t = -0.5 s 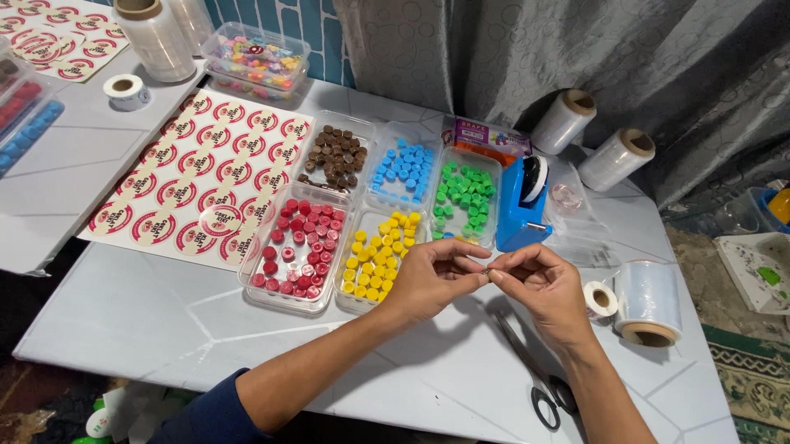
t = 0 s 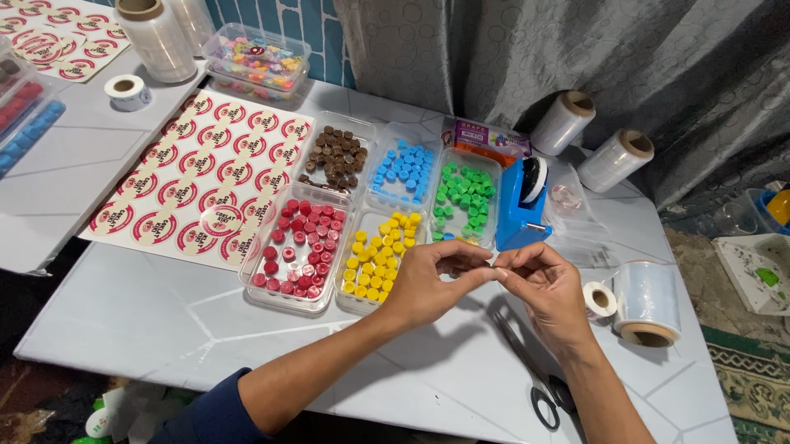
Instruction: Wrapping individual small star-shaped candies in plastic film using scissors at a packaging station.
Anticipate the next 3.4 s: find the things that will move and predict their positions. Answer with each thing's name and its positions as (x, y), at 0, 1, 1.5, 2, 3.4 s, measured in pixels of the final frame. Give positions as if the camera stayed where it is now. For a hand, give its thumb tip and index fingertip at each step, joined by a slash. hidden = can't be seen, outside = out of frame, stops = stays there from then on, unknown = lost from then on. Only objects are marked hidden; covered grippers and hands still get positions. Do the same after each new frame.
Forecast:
left hand: (493, 275)/(493, 255) (482, 265)/(482, 261) (494, 273)/(490, 256) (488, 271)/(487, 265) (487, 277)/(481, 276)
right hand: (495, 273)/(514, 264) (494, 270)/(510, 261) (493, 270)/(510, 263) (490, 291)/(496, 248) (491, 269)/(487, 266)

